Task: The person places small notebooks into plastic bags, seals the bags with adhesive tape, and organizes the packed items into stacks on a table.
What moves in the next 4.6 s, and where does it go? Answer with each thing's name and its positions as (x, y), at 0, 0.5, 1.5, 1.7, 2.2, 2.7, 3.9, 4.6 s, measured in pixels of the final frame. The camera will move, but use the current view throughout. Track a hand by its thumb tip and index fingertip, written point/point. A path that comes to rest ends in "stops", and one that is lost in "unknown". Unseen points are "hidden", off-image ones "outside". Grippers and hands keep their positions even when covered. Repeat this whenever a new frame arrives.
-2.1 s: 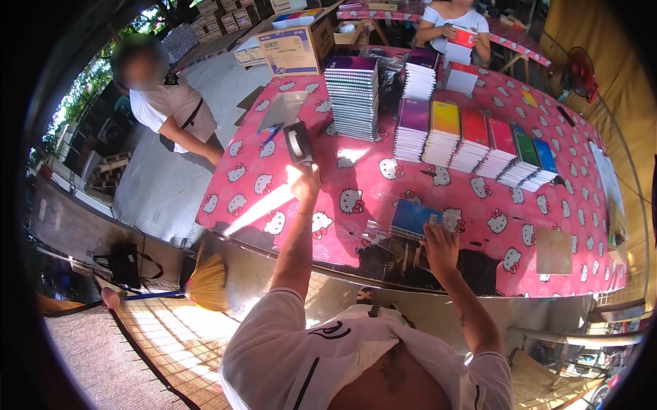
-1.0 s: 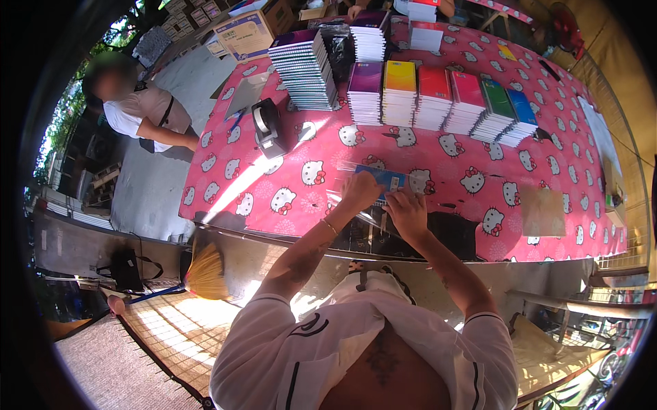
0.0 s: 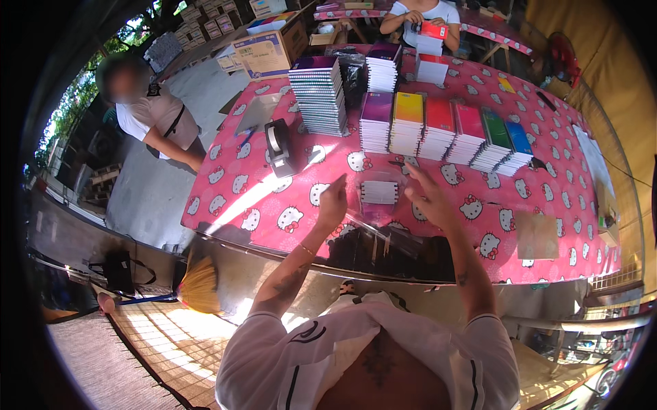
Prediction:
left hand: (344, 186)/(344, 174) (296, 158)/(292, 158) (379, 185)/(384, 182) (386, 187)/(389, 183) (377, 182)/(374, 160) (377, 206)/(384, 173) (376, 196)/(379, 178) (378, 176)/(371, 163)
right hand: (402, 192)/(403, 172) (382, 205)/(383, 186) (394, 219)/(403, 192) (384, 224)/(385, 200) (392, 182)/(392, 176) (389, 204)/(387, 185) (380, 197)/(383, 186) (390, 185)/(396, 171)

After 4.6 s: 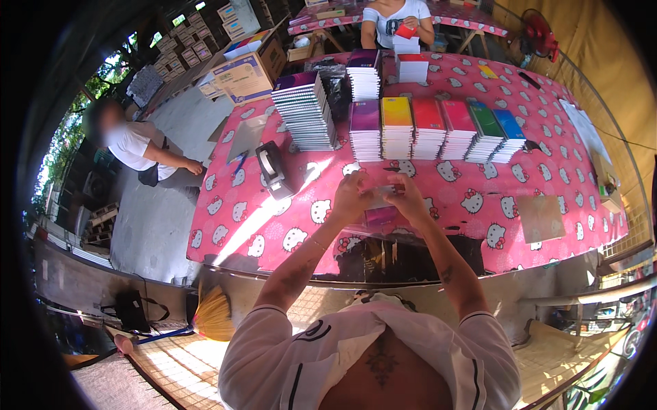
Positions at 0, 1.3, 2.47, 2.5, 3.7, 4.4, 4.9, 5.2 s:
plastic-wrapped pack of small notebooks: (380, 204) (374, 204) (386, 210) (385, 211) (365, 219) (360, 215) (379, 216) (378, 222)
left hand: (371, 187)/(363, 175) (373, 194)/(368, 185) (385, 226)/(370, 194) (385, 220)/(371, 191) (273, 180)/(273, 180) (363, 207)/(370, 199) (373, 203)/(378, 200) (387, 208)/(393, 196)
right hand: (385, 194)/(388, 179) (380, 196)/(387, 174) (387, 225)/(390, 194) (387, 224)/(389, 193) (368, 217)/(368, 208) (366, 219)/(367, 204) (404, 221)/(407, 201) (388, 244)/(386, 221)

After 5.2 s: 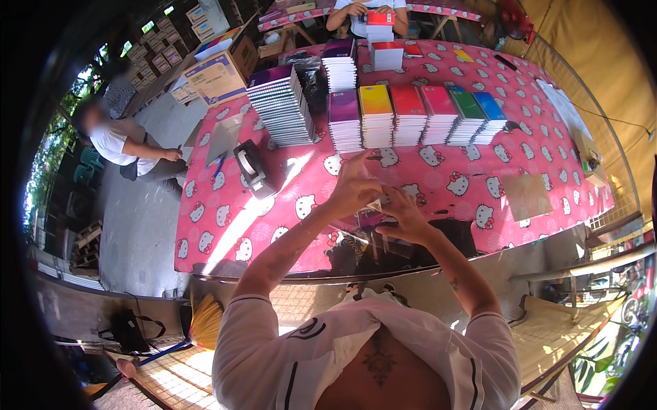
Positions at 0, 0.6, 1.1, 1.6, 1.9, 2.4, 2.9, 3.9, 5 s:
plastic-wrapped pack of small notebooks: (372, 211) (377, 213) (375, 212) (379, 203) (371, 206) (371, 205) (372, 203) (253, 214) (253, 214)
clear plastic bag: hidden hidden hidden hidden hidden hidden hidden (364, 222) (405, 144)
left hand: (376, 196)/(382, 184) (372, 197)/(371, 179) (364, 200)/(364, 192) (347, 171)/(340, 167) (258, 174)/(255, 177) (322, 181)/(319, 178) (358, 182)/(365, 184) (343, 199)/(340, 183) (470, 192)/(465, 184)
right hand: (380, 232)/(376, 209) (374, 194)/(372, 164) (376, 203)/(373, 183) (380, 192)/(379, 180) (374, 195)/(370, 182) (374, 197)/(374, 173) (374, 192)/(378, 169) (375, 239)/(373, 213) (462, 128)/(460, 111)

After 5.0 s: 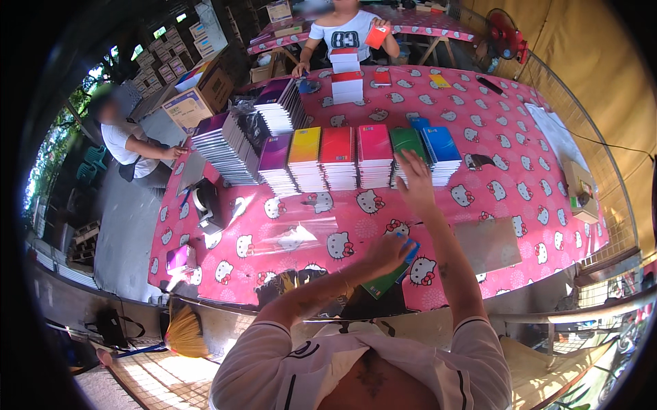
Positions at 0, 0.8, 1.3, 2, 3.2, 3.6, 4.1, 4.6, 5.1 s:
bundle of small spiral notebooks: (391, 268) (380, 264) (380, 260) (392, 259) (387, 255) (361, 261) (356, 268) (359, 272) (348, 318)
left hand: (407, 244)/(404, 235) (313, 168)/(308, 141) (377, 230)/(361, 243) (368, 289)/(379, 275) (382, 238)/(381, 217) (352, 276)/(352, 235) (356, 279)/(353, 244) (362, 291)/(364, 245) (331, 325)/(343, 301)
right hand: (401, 173)/(398, 154) (355, 183)/(354, 163) (393, 260)/(392, 250) (414, 255)/(409, 250) (409, 244)/(405, 249) (354, 280)/(385, 244) (342, 280)/(375, 250) (346, 277)/(371, 256) (377, 281)/(348, 285)

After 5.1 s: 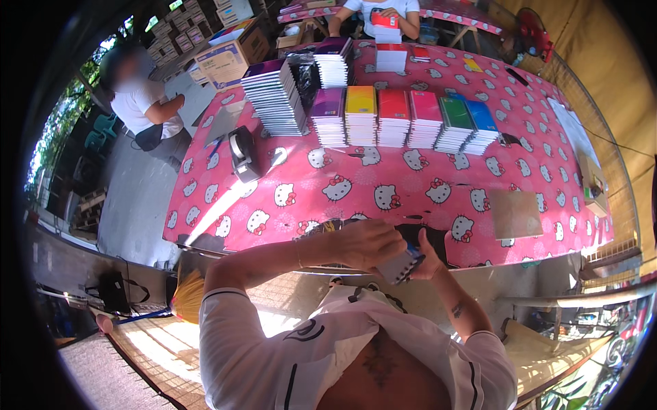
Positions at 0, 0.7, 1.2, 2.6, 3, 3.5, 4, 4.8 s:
bundle of small spiral notebooks: (401, 263) (253, 233) (237, 219) (324, 211) (322, 211) (322, 211) (322, 209) (331, 209)
clear plastic bag: (320, 164) (320, 164) (322, 136) (337, 229) (331, 237) (341, 228) (342, 219) (347, 217)
left hand: (384, 273)/(402, 243) (248, 237)/(253, 233) (228, 220)/(236, 215) (309, 196)/(309, 207) (288, 260)/(286, 242) (305, 232)/(303, 220) (290, 194)/(296, 203) (323, 196)/(325, 194)
right hand: (424, 231)/(392, 237) (281, 184)/(284, 173) (321, 144)/(320, 143) (355, 213)/(358, 207) (348, 270)/(345, 254) (362, 228)/(364, 228) (311, 240)/(316, 219) (306, 240)/(307, 216)

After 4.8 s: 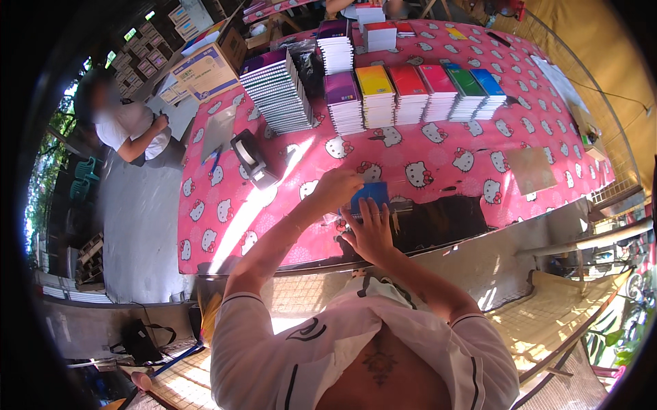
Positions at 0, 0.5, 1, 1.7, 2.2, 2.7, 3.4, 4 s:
bundle of small spiral notebooks: (369, 198) (366, 199) (362, 198) (362, 199) (361, 198) (363, 197) (360, 199) (355, 189)
clear plastic bag: (375, 203) (368, 199) (357, 198) (363, 198) (360, 199) (362, 198) (360, 199) (353, 185)
left hand: (358, 186)/(359, 183) (358, 204)/(360, 195) (330, 212)/(320, 189) (259, 183)/(253, 178) (261, 173)/(260, 172) (298, 188)/(298, 189) (368, 223)/(358, 215) (307, 185)/(300, 175)
right hand: (346, 236)/(345, 210) (360, 222)/(363, 196) (372, 215)/(371, 198) (375, 219)/(373, 203) (376, 217)/(374, 204) (373, 220)/(373, 207) (370, 217)/(365, 198) (371, 190)/(361, 165)

